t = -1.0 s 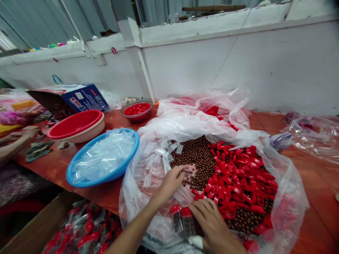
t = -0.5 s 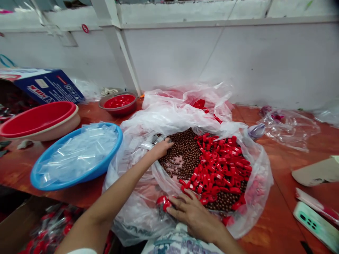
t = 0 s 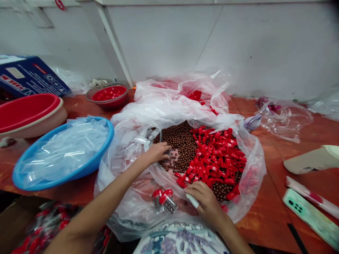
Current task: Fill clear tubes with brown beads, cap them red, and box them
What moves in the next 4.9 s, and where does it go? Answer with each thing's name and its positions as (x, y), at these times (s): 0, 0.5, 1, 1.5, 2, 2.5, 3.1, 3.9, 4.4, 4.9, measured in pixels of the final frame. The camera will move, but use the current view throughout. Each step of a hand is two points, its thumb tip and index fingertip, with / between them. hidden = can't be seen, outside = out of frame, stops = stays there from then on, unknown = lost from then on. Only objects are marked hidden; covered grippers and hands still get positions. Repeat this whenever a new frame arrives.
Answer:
clear plastic tube 1: (171, 151) (179, 156) (186, 153) (182, 158) (175, 168) (175, 176) (179, 181) (184, 187) (181, 192) (172, 198)
red cap 1: hidden hidden hidden hidden hidden (193, 164) (181, 171) (183, 174) (182, 182) (174, 186)
left hand: (169, 157)/(172, 149) (183, 161)/(181, 154) (192, 160)/(191, 149) (189, 164)/(186, 154) (179, 175)/(176, 162) (177, 181)/(176, 170) (186, 186)/(185, 175) (177, 168)/(189, 169) (181, 174)/(191, 186) (171, 168)/(175, 162)
right hand: (192, 197)/(183, 191) (197, 197)/(186, 190) (197, 195)/(187, 189) (201, 188)/(191, 180) (199, 172)/(194, 167) (195, 169)/(195, 163) (188, 184)/(185, 170) (184, 194)/(186, 176) (184, 199)/(185, 176) (176, 207)/(176, 181)

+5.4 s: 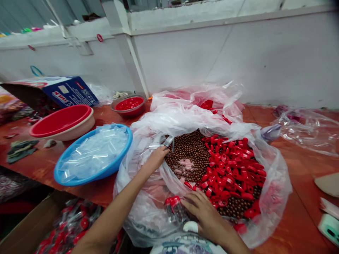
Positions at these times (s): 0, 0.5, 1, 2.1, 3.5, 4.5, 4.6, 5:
clear plastic tube 2: hidden (187, 163) (193, 163) (195, 163) (189, 180) (195, 191) stops
right hand: (188, 228)/(180, 202) (198, 209)/(191, 195) (215, 205)/(205, 193) (221, 207)/(209, 195) (215, 185)/(205, 177) (209, 179)/(210, 173) (211, 179)/(213, 175) (209, 183)/(210, 177)

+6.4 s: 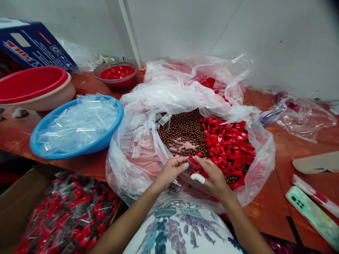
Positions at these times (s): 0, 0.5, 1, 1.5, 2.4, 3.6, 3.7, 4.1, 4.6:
clear plastic tube 2: (189, 168) (195, 167) (179, 162) (182, 164) (186, 169) (174, 186) (176, 184) (180, 176) (180, 176)
red cap 2: (194, 162) (193, 157) (182, 154) (185, 158) (190, 159) (172, 176) (176, 175) (174, 170) (174, 170)
left hand: (191, 165)/(194, 158) (193, 161)/(195, 154) (182, 158)/(183, 150) (190, 163)/(192, 155) (183, 153)/(197, 160) (132, 155)/(145, 151) unknown
right hand: (195, 175)/(194, 158) (189, 173)/(194, 154) (194, 148)/(189, 149) (191, 157)/(185, 151) (186, 174)/(192, 155) (173, 200)/(173, 173) (175, 197)/(176, 173) (189, 177)/(184, 171) (197, 178)/(187, 171)

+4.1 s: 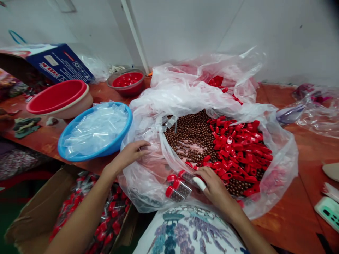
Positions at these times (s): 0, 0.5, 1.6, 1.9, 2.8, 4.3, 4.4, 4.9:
clear plastic tube 3: (145, 148) hidden (204, 152) (198, 151) (193, 164) (198, 176) (199, 176) (195, 175)
red cap 3: hidden hidden hidden hidden (204, 157) (202, 166) (202, 166) (198, 164)
right hand: (197, 182)/(191, 175) (205, 182)/(195, 175) (226, 169)/(217, 162) (221, 167)/(209, 159) (208, 159)/(205, 155) (201, 177)/(201, 163) (200, 180)/(199, 164) (212, 167)/(212, 157)

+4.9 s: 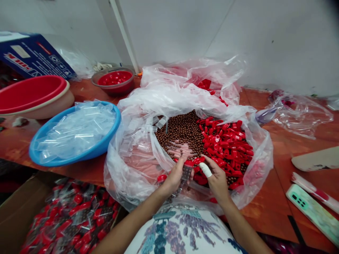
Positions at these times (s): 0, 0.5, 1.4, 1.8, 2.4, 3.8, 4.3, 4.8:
bunch of red-capped bead tubes: (164, 181) (164, 181) (159, 199) (147, 205) outside hidden hidden hidden
left hand: (186, 156)/(193, 155) (190, 159)/(196, 159) (169, 207)/(163, 174) (170, 204)/(168, 173) (89, 240)/(84, 219) unknown
right hand: (201, 165)/(201, 155) (188, 181)/(190, 161) (180, 201)/(173, 175) unknown

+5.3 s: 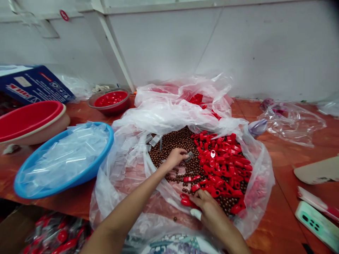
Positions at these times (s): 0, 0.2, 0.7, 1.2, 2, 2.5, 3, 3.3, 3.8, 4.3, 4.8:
clear plastic tube 4: (188, 155) (190, 157) (186, 174) (186, 186) (190, 189) (192, 188) (193, 190) (193, 196) (184, 206) (183, 209) (175, 220)
red cap 4: hidden hidden (205, 172) (188, 175) (194, 175) (190, 180) (189, 179) (189, 183) (185, 193) (183, 197) (171, 208)
left hand: (188, 157)/(189, 155) (190, 159)/(191, 155) (187, 177)/(189, 171) (187, 191)/(190, 182) (188, 193)/(191, 184) (191, 195)/(193, 188) (191, 195)/(192, 186) (189, 194)/(192, 190) (184, 190)/(193, 190) (183, 195)/(191, 187) (132, 166)/(135, 161)
right hand: (195, 209)/(185, 198) (196, 204)/(189, 198) (204, 178)/(204, 169) (194, 185)/(192, 177) (197, 185)/(194, 178) (197, 184)/(193, 185) (194, 192)/(192, 180) (192, 200)/(192, 183) (189, 212)/(188, 192) (188, 213)/(183, 193) (182, 232)/(176, 206)

